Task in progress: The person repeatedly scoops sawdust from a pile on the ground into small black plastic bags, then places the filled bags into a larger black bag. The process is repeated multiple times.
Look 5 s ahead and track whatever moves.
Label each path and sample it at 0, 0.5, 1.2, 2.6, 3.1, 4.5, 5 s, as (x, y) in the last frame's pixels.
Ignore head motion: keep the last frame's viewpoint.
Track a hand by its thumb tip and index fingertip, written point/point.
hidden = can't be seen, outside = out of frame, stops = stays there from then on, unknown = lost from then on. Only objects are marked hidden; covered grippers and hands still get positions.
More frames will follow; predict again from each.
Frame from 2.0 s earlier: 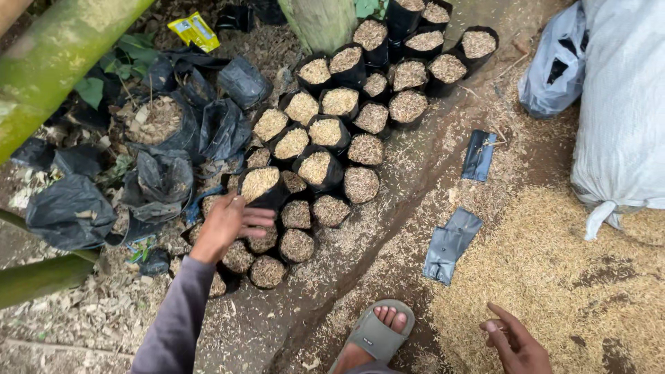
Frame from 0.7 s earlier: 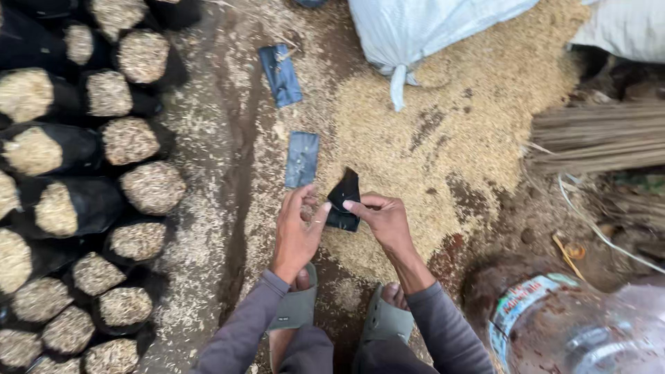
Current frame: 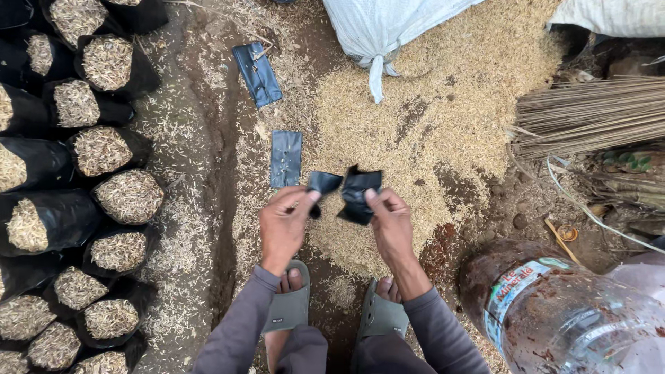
small black plastic bag: (359, 195) (358, 199) (355, 196) (329, 168) (362, 158) (376, 175) (378, 180)
small black plastic bag: (323, 186) (259, 178) stops
left hand: (314, 198)/(314, 194) (342, 206)/(327, 195) (344, 209)/(336, 187) (314, 178)/(308, 162) (349, 161)/(345, 152) (363, 190)/(360, 179) (362, 182)/(356, 173)
right hand: (369, 197)/(369, 205) (370, 206)/(371, 202) (373, 203)/(377, 177) (354, 197)/(354, 159) (378, 203)/(378, 181) (386, 186)/(383, 172) (400, 199)/(403, 175)

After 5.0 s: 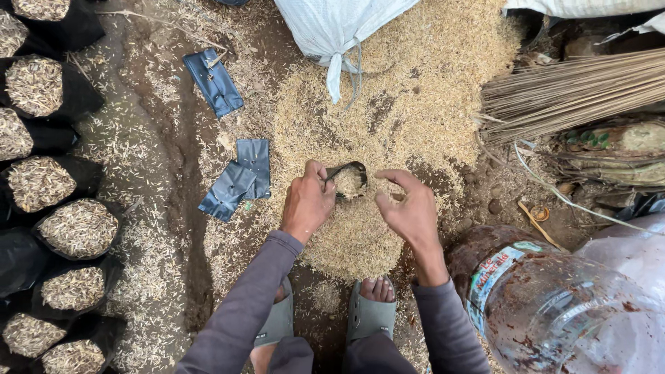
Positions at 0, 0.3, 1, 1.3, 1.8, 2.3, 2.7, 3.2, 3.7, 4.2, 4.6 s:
small black plastic bag: (348, 181) (348, 181) (334, 176) (338, 175) (337, 176) (336, 180) (340, 175) (333, 175) (335, 175) (335, 170) (306, 171)
left hand: (330, 186)/(323, 178) (328, 184)/(321, 176) (322, 191)/(317, 176) (325, 192)/(312, 171) (331, 185)/(327, 158) (332, 179)/(318, 164) (335, 184)/(322, 162) (317, 180)/(307, 184) (322, 181)/(308, 182) (321, 173)/(315, 171) (285, 189)/(278, 193)
right hand: (370, 201)/(371, 176) (353, 228)/(357, 197) (338, 190)/(342, 172) (333, 190)/(357, 144) (358, 182)/(359, 182) (349, 182)/(349, 165) (356, 168)/(360, 170) (329, 179)/(348, 146) (340, 189)/(341, 160) (356, 191)/(350, 179) (327, 206)/(329, 188)

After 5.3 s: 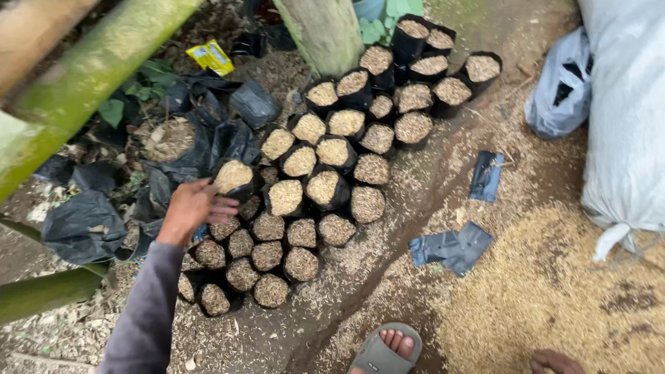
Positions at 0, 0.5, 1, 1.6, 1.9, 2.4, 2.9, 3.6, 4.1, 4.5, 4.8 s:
small black plastic bag: (236, 180) (268, 174) (268, 174) hidden hidden hidden hidden hidden hidden hidden hidden
small black plastic bag: (434, 248) (434, 248) (442, 272) (477, 323) (472, 312) (500, 336) (517, 358) (509, 350) outside (504, 365) (492, 354)
left hand: (212, 188)/(209, 177) (236, 171)/(232, 170) (429, 352)/(444, 347) (486, 306)/(488, 298) (478, 299)/(474, 304) (502, 313)/(495, 299) (506, 343)/(497, 341) (493, 333)/(496, 317) outside/(522, 366) (522, 357)/(527, 342) (497, 342)/(502, 333)
right hand: (525, 344)/(529, 339) (520, 312)/(526, 315) (466, 282)/(455, 264) (487, 319)/(492, 324) (539, 343)/(532, 348) (529, 357)/(525, 356) (570, 363)/outside outside/(570, 369) outside/(583, 371) outside outside

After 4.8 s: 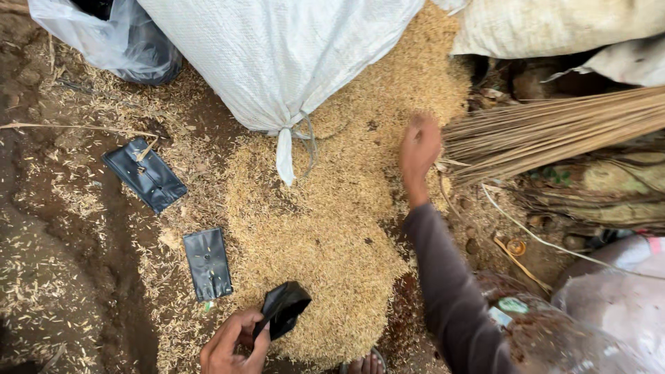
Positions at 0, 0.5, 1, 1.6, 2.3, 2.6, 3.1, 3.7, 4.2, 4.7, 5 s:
small black plastic bag: (282, 309) (272, 328) (276, 298) (266, 291) (277, 273) (278, 276) (277, 280) (282, 267) (299, 279) (309, 285) (304, 288)
left hand: (261, 331)/(257, 320) (255, 332)/(248, 331) (256, 305)/(249, 292) (248, 296)/(240, 290) (272, 292)/(265, 276) (270, 290)/(262, 279) (270, 290)/(264, 290) (280, 286)/(281, 276) (290, 300)/(293, 291) (299, 309)/(293, 302) (281, 310)/(280, 289)
right hand: (416, 119)/(415, 117) (394, 89)/(393, 101) (358, 148)/(353, 133) (342, 263)/(327, 233) (386, 298)/(362, 267) (400, 280)/(404, 248) (320, 328)/(341, 263) (328, 305)/(327, 281) (324, 296)/(326, 274) (310, 310)/(307, 288) (351, 294)/(358, 270)

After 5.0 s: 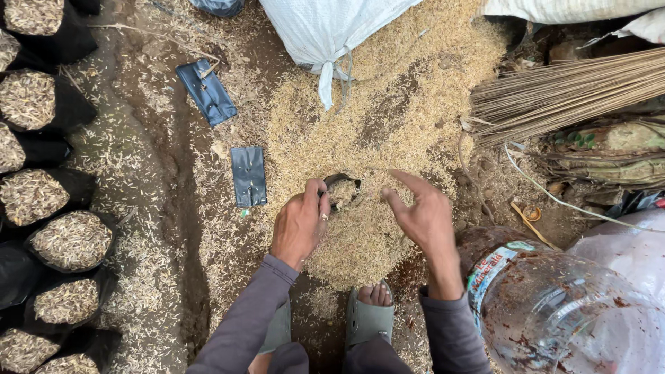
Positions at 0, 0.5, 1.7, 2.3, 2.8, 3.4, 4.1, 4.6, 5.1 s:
small black plastic bag: (340, 191) (334, 189) (345, 189) (335, 192) (330, 194) (331, 207) (324, 214) (326, 208) (327, 208)
left hand: (319, 209)/(320, 189) (339, 208)/(323, 193) (318, 209)/(332, 194) (319, 212)/(330, 202) (316, 223)/(322, 214) (329, 237)/(329, 226) (316, 222)/(303, 208) (316, 216)/(301, 228) (320, 221)/(312, 244)
right hand: (383, 193)/(391, 175) (340, 245)/(347, 212) (352, 195)/(354, 189) (347, 252)/(353, 224) (344, 214)/(339, 178) (329, 217)/(343, 181) (337, 214)/(334, 194) (345, 223)/(354, 193) (358, 222)/(358, 208)

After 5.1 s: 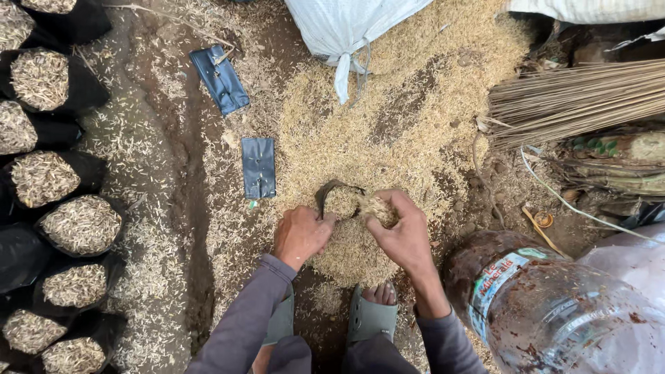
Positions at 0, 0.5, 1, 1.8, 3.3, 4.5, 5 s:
small black plastic bag: (340, 202) (328, 204) (330, 215) (337, 197) outside hidden hidden
small black plastic bag: (259, 167) (259, 167) (259, 167) (259, 167) (259, 167) (307, 184) (309, 183)
left hand: (332, 215)/(323, 237) (323, 228)/(319, 241) (325, 227)/(317, 196) (333, 203)/(307, 173) outside (303, 195)/(297, 174) (281, 186)/(296, 198)
right hand: (371, 218)/(372, 204) (328, 210)/(336, 175) (332, 232)/(338, 188) (345, 208)/(351, 183) (325, 216)/(316, 199) (301, 195)/(301, 180) (330, 172)/(321, 177)

